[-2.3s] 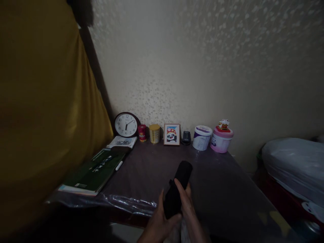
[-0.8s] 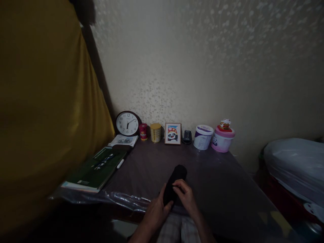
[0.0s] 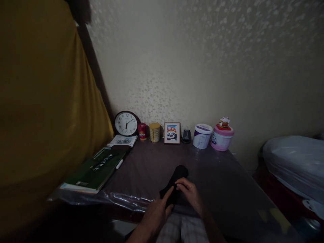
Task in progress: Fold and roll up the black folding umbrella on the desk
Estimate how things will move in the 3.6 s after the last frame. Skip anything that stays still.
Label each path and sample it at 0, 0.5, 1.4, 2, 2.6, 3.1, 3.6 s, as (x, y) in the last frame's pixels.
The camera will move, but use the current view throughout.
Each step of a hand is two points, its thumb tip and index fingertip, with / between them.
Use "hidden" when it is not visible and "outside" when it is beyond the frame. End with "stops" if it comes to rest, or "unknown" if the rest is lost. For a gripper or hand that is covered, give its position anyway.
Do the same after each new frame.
black folding umbrella: (174, 187) (174, 187) (171, 188) (169, 186) (169, 180) (165, 176) (159, 180)
left hand: (171, 205)/(171, 187) (171, 207)/(174, 191) (164, 215)/(162, 191) (158, 214)/(162, 189) (156, 209)/(160, 184) (162, 196)/(159, 183) (153, 192)/(151, 203)
right hand: (178, 183)/(175, 184) (173, 183)/(170, 184) (190, 180)/(188, 180) (169, 177)/(165, 173) (173, 174)/(169, 172) (197, 180)/(194, 179) (196, 183)/(193, 182)

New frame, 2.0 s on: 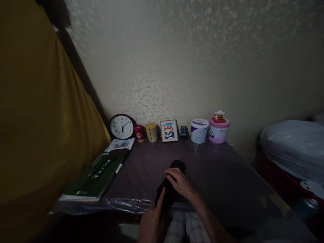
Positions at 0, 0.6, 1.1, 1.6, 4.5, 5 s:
black folding umbrella: (170, 185) (168, 179) (164, 175) (159, 180) hidden hidden
left hand: (160, 214)/(162, 189) (158, 209)/(160, 184) (162, 197)/(159, 183) (153, 193)/(153, 204) unknown
right hand: (168, 176)/(164, 173) (172, 173)/(168, 172) (197, 176)/(194, 175) (196, 178)/(193, 178) unknown

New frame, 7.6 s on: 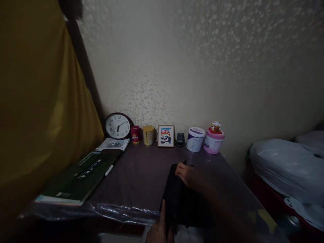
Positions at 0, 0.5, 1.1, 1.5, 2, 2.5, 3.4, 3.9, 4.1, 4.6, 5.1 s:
left hand: (170, 230)/(161, 202) (169, 232)/(167, 209) (166, 229)/(174, 206) (167, 227)/(173, 204) (167, 230)/(172, 203) (166, 231)/(170, 203) (172, 234)/(167, 203) (169, 238)/(166, 204) (171, 238)/(165, 205) (175, 236)/(171, 204) (174, 230)/(169, 201)
right hand: (180, 174)/(176, 176) (167, 174)/(165, 175) (169, 179)/(166, 179) (172, 194)/(168, 191) (176, 169)/(174, 171) (179, 173)/(176, 170) (199, 192)/(196, 187) (176, 180)/(176, 173) unknown

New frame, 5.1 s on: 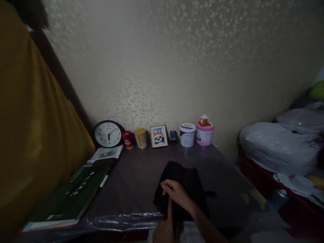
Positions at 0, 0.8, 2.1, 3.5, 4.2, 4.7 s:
right hand: (163, 185)/(160, 188) (165, 178)/(162, 177) (173, 174)/(169, 172) (181, 178)/(179, 175) (164, 184)/(165, 175) (164, 184)/(160, 181)

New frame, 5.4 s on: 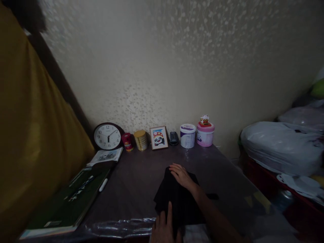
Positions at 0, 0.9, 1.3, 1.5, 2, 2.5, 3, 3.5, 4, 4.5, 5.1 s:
left hand: (173, 232)/(169, 203) (168, 205)/(169, 197) (177, 212)/(172, 196) (178, 215)/(173, 198) (178, 216)/(172, 198) (176, 215)/(171, 198) (173, 217)/(171, 202) (170, 220)/(168, 212) (176, 226)/(174, 201) (167, 221)/(173, 200) (166, 217)/(170, 197)
right hand: (173, 172)/(169, 170) (169, 221)/(159, 213) (201, 186)/(196, 184) (202, 184)/(198, 183) (196, 180)/(194, 183) (188, 171)/(184, 174) (169, 171)/(170, 169) (165, 175)/(166, 175) (163, 180)/(161, 180) (171, 174)/(166, 172) (171, 173)/(167, 171)

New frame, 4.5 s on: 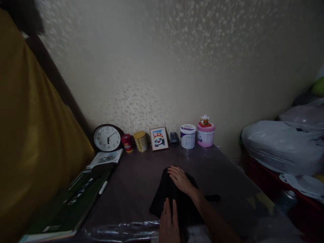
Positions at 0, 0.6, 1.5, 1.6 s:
black folding umbrella: (175, 194) (174, 196) (177, 183) (179, 185)
left hand: (168, 224)/(173, 202) (167, 219)/(170, 199) (168, 210)/(163, 182) (168, 217)/(166, 187)

